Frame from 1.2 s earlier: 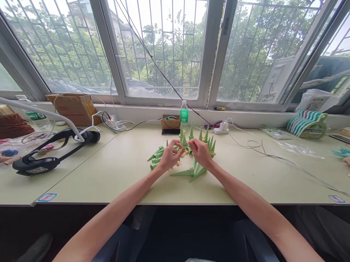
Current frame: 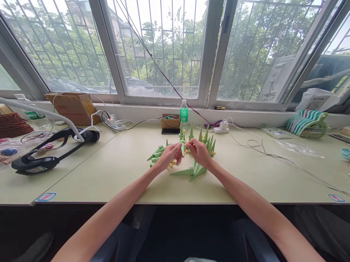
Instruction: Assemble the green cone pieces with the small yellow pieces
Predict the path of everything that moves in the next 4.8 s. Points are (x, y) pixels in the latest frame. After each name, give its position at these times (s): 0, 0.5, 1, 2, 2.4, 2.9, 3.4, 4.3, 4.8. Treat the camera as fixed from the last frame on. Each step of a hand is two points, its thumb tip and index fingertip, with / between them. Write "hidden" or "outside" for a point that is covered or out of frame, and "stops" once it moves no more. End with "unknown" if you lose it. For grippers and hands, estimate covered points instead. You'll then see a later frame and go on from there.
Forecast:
left hand: (182, 143)/(183, 152) (188, 152)/(183, 149) (188, 153)/(184, 145) (187, 150)/(183, 145) (185, 148)/(181, 145) (180, 141)/(184, 155) (183, 145)/(181, 152) (185, 149)/(188, 144) (182, 143)/(181, 143)

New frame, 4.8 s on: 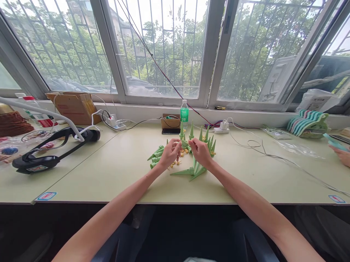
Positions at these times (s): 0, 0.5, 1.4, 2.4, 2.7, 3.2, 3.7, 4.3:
left hand: (183, 143)/(181, 143) (183, 142)/(184, 146) (187, 150)/(185, 144) (178, 141)/(181, 144) (179, 140)/(183, 158) (182, 142)/(184, 152) (187, 150)/(186, 147) (185, 150)/(188, 146)

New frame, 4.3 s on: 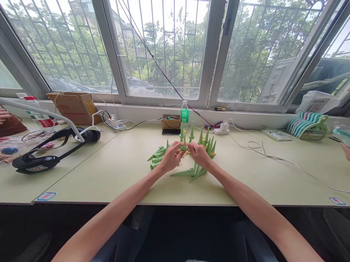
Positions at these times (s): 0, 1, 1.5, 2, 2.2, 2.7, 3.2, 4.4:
left hand: (185, 151)/(188, 147) (184, 145)/(184, 147) (187, 151)/(184, 145) (187, 151)/(184, 144) (187, 152)/(184, 143) (179, 141)/(182, 143) (179, 140)/(186, 146) (185, 148)/(184, 146)

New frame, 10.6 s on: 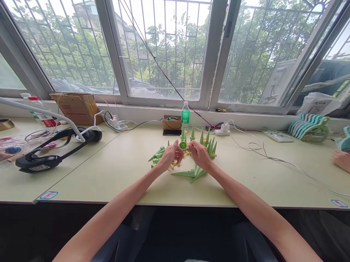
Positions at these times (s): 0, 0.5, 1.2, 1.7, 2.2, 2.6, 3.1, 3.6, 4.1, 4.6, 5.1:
left hand: (179, 140)/(182, 154) (182, 144)/(184, 157) (183, 145)/(185, 155) (184, 147)/(183, 156) (186, 150)/(180, 157) (187, 150)/(180, 156) (189, 153)/(184, 154) (188, 153)/(188, 151) (187, 153)/(188, 152) (187, 151)/(185, 145) (185, 145)/(185, 148)

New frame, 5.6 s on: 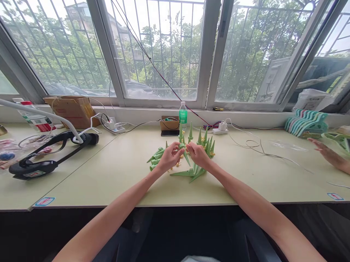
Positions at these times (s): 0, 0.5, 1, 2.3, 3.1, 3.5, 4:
left hand: (185, 150)/(183, 149) (187, 153)/(183, 148) (186, 150)/(182, 145) (188, 152)/(184, 140) stops

